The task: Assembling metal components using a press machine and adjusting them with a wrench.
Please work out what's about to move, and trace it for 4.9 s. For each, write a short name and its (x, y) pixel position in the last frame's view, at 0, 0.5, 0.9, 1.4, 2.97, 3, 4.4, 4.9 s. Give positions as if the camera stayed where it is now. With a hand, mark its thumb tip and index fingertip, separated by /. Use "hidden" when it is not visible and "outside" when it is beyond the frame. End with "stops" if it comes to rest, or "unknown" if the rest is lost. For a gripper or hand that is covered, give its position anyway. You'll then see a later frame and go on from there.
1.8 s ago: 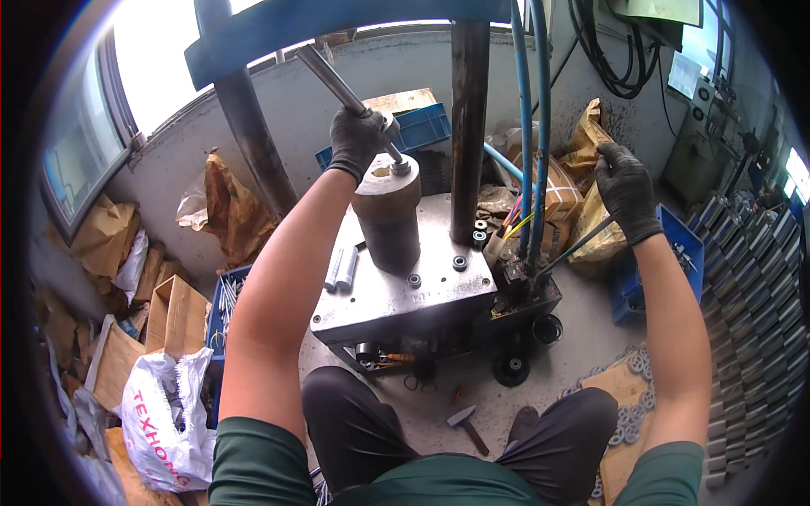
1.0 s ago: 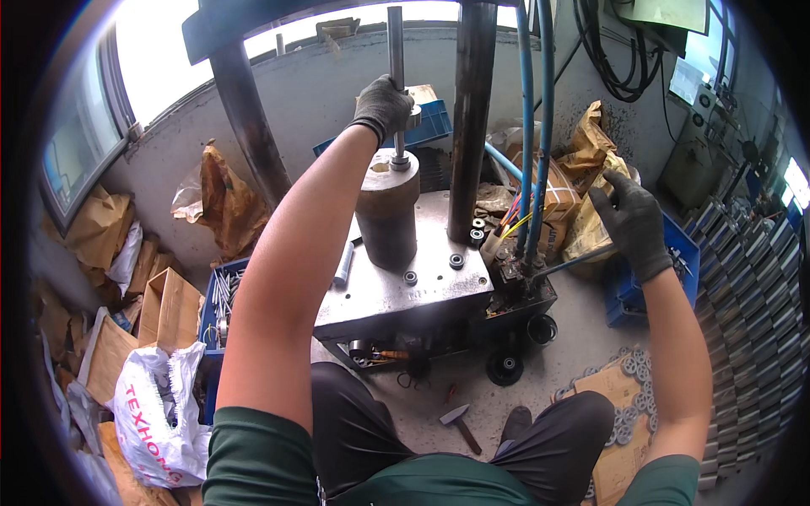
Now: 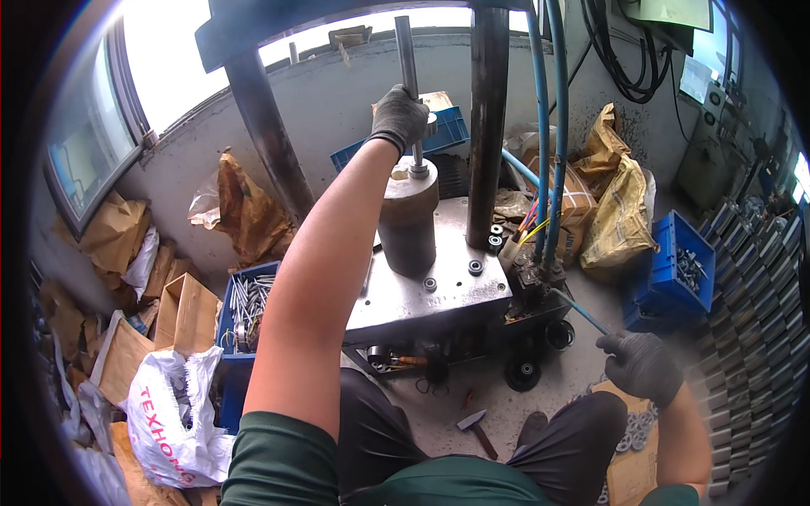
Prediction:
blue press lever with ball knob: (583, 314) (589, 328) (592, 323) (597, 277) (593, 326) (593, 324) (589, 318) (585, 270)
right hand: (611, 362)/(606, 346) (601, 391)/(610, 387) (610, 375)/(610, 366) (637, 227)/(637, 206) (613, 377)/(608, 365) (613, 377)/(608, 365) (616, 365)/(611, 353) (636, 194)/(635, 186)

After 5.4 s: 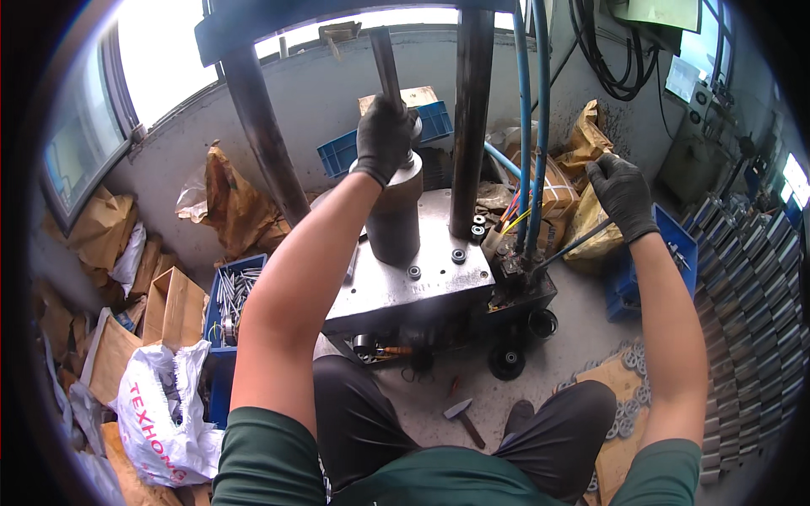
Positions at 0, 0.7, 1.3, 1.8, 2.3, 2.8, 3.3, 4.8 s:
blue press lever with ball knob: (578, 242) (586, 296) stops
steel shaft with fitted gear and bearing: (408, 130) (421, 297) (437, 345) (476, 358) (527, 372) (657, 436) outside hidden
steel sleeve tube: (385, 63) (381, 268) (379, 278) stops
left hand: (411, 114)/(398, 109) (401, 272)/(414, 273) (422, 318)/(436, 324) (438, 344)/(449, 351) (443, 341)/(454, 337) (460, 358)/(471, 352) (452, 379)/(460, 383) (359, 303)/(365, 290)
right hand: (592, 164)/(599, 169) (536, 346)/(534, 332) (459, 343)/(451, 354) (480, 355)/(488, 351) (533, 370)/(533, 358) (661, 431)/(667, 423) outside outside

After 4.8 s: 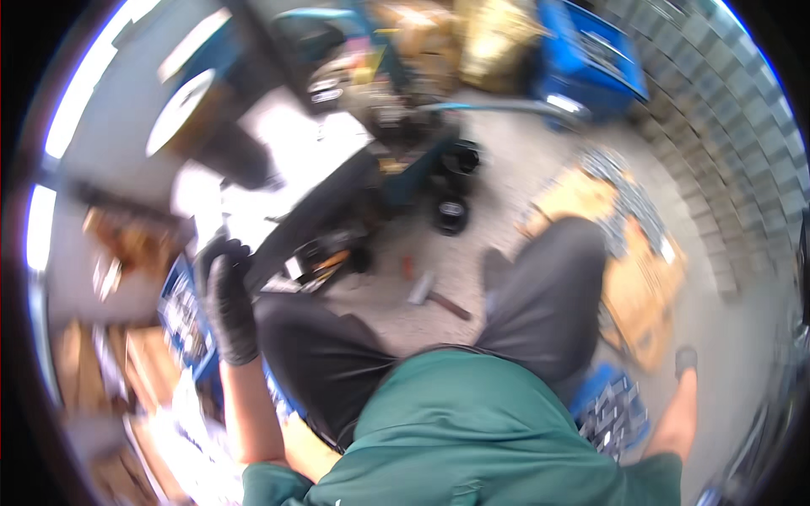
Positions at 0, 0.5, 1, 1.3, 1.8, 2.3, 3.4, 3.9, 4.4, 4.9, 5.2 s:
stepped steel shaft: hidden hidden hidden hidden hidden hidden (168, 363) (237, 196) (253, 194) (301, 173) (307, 184)
small ball bearing: (319, 131) (319, 131) (319, 131) (319, 131) (319, 131) (319, 131) hidden hidden (320, 131) (284, 137) (290, 159)
left hand: (220, 258)/(223, 238) (328, 403)/(332, 404) (387, 410)/(386, 410) (363, 397)/(360, 396) (426, 375)/(427, 375) (431, 368)/(434, 367) (196, 365)/(171, 353) (280, 221)/(266, 198) (277, 214)/(286, 203) (306, 213)/(312, 207) (318, 216)/(313, 210)
right hand: (677, 364)/(679, 362) (515, 151)/(523, 146) (530, 181)/(525, 176) (548, 175)/(544, 171) (554, 180)/(548, 175) (546, 177)/(543, 174) (352, 100)/(337, 92) (369, 107)/(357, 94) (335, 133)/(334, 120) (302, 130)/(302, 128) (306, 151)/(307, 145)

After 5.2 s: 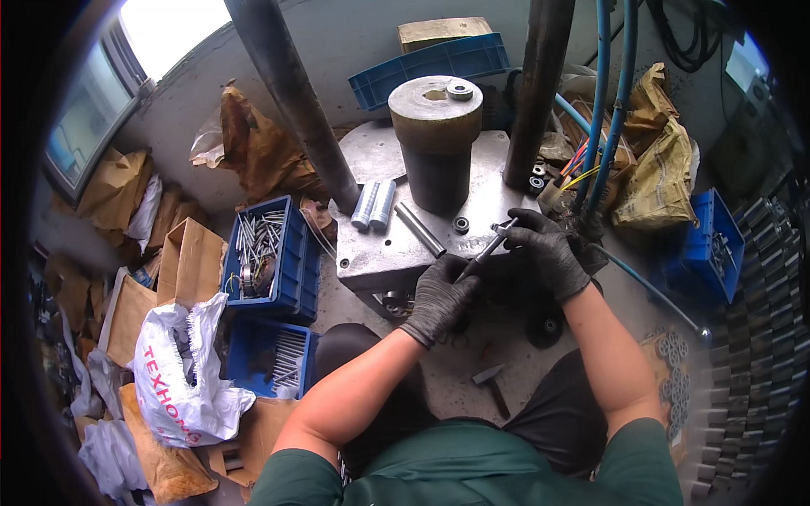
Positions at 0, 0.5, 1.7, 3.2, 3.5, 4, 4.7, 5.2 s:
stepped steel shaft: (485, 252) (524, 262) (621, 434) (618, 433) (652, 425) (653, 439) (591, 453) (694, 423)
small ball bearing: (501, 231) hidden hidden hidden hidden hidden hidden (697, 432)
grey gear wheel with holes: hidden hidden hidden hidden hidden (609, 448) (628, 425) (659, 381)
left hand: (474, 282)/(470, 272) (501, 290)/(495, 273) (478, 338)/(485, 325) (461, 342)/(469, 328) (469, 345)/(476, 331) (473, 351)/(481, 336) (481, 358)/(493, 338) (518, 360)/(524, 338)
right hand: (509, 230)/(504, 220) (514, 262)/(499, 261) (627, 431)/(627, 429) (615, 423)/(614, 433) (630, 424)/(623, 429) (635, 427)/(628, 428) (573, 454)/(570, 458) (662, 383)/(669, 345)

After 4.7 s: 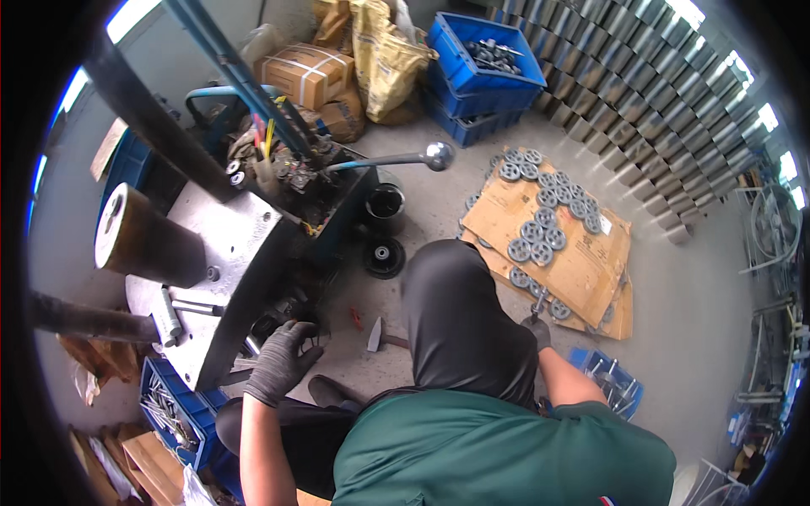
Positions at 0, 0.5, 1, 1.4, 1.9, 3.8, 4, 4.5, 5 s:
blue press lever with ball knob: (386, 159) (386, 159) (386, 159) (386, 159) (386, 159) (357, 173) (375, 188) stops
steel sleeve tube: (196, 307) (196, 307) (196, 307) (199, 305) (201, 297) (87, 142) stops
stepped steel shaft: (538, 307) (553, 249) (271, 314) (272, 310) (260, 312) (103, 187) (98, 194) (101, 190) (97, 187)
small ball bearing: hidden (563, 252) (260, 310) (260, 307) (241, 306) (97, 180) (91, 188) (95, 183) hidden
grey gear wheel with holes: (525, 275) (460, 242) (320, 329) (323, 324) (301, 318) (123, 196) stops
left hand: (319, 351)/(314, 328) (341, 329)/(327, 308) (302, 310)/(306, 313) (296, 308)/(307, 306) (277, 303)/(284, 302) (107, 175)/(108, 182) (99, 180)/(89, 185) (98, 174)/(94, 175) (91, 175)/(94, 173)
right hand: (523, 323)/(526, 327) (463, 242)/(437, 198) (318, 291)/(318, 273) (321, 296)/(317, 285) (347, 311)/(342, 296) (406, 205)/(392, 187) (419, 242)/(419, 224) (426, 245)/(432, 233) (425, 242)/(430, 231)

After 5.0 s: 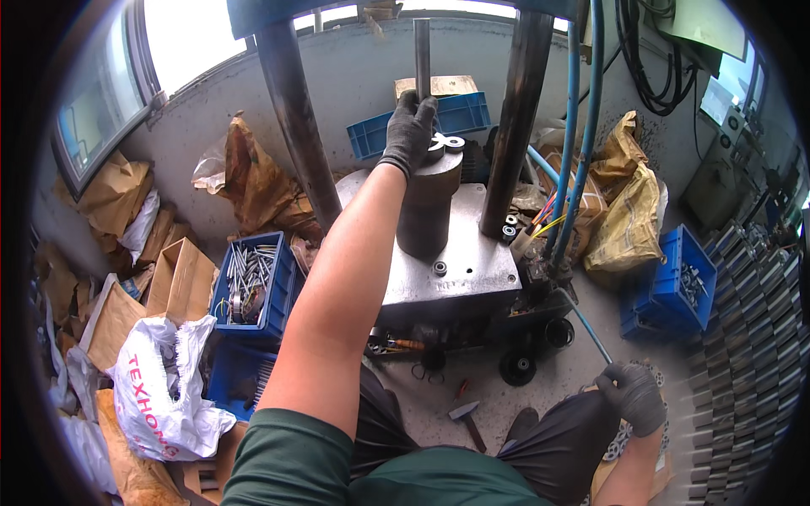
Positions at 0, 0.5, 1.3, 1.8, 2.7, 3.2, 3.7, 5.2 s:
blue press lever with ball knob: (589, 329) (589, 330) (588, 329) (605, 290) (593, 334) (594, 332) (596, 328) (612, 254)
stepped steel shaft: (424, 111) (424, 112) (422, 116) (420, 120) (425, 124) stops
left hand: (432, 99)/(429, 99) (432, 99)/(428, 98) (435, 115)/(426, 102) (432, 118)/(424, 108) (419, 105)/(426, 102) (430, 107)/(431, 108) (429, 103)/(430, 111) (424, 96)/(431, 108)
right hand: (601, 383)/(606, 379) (602, 382)/(607, 378) (605, 382)/(608, 379) (655, 257)/(656, 251) (604, 397)/(603, 383) (609, 390)/(608, 380) (614, 381)/(613, 375) (640, 169)/(649, 173)

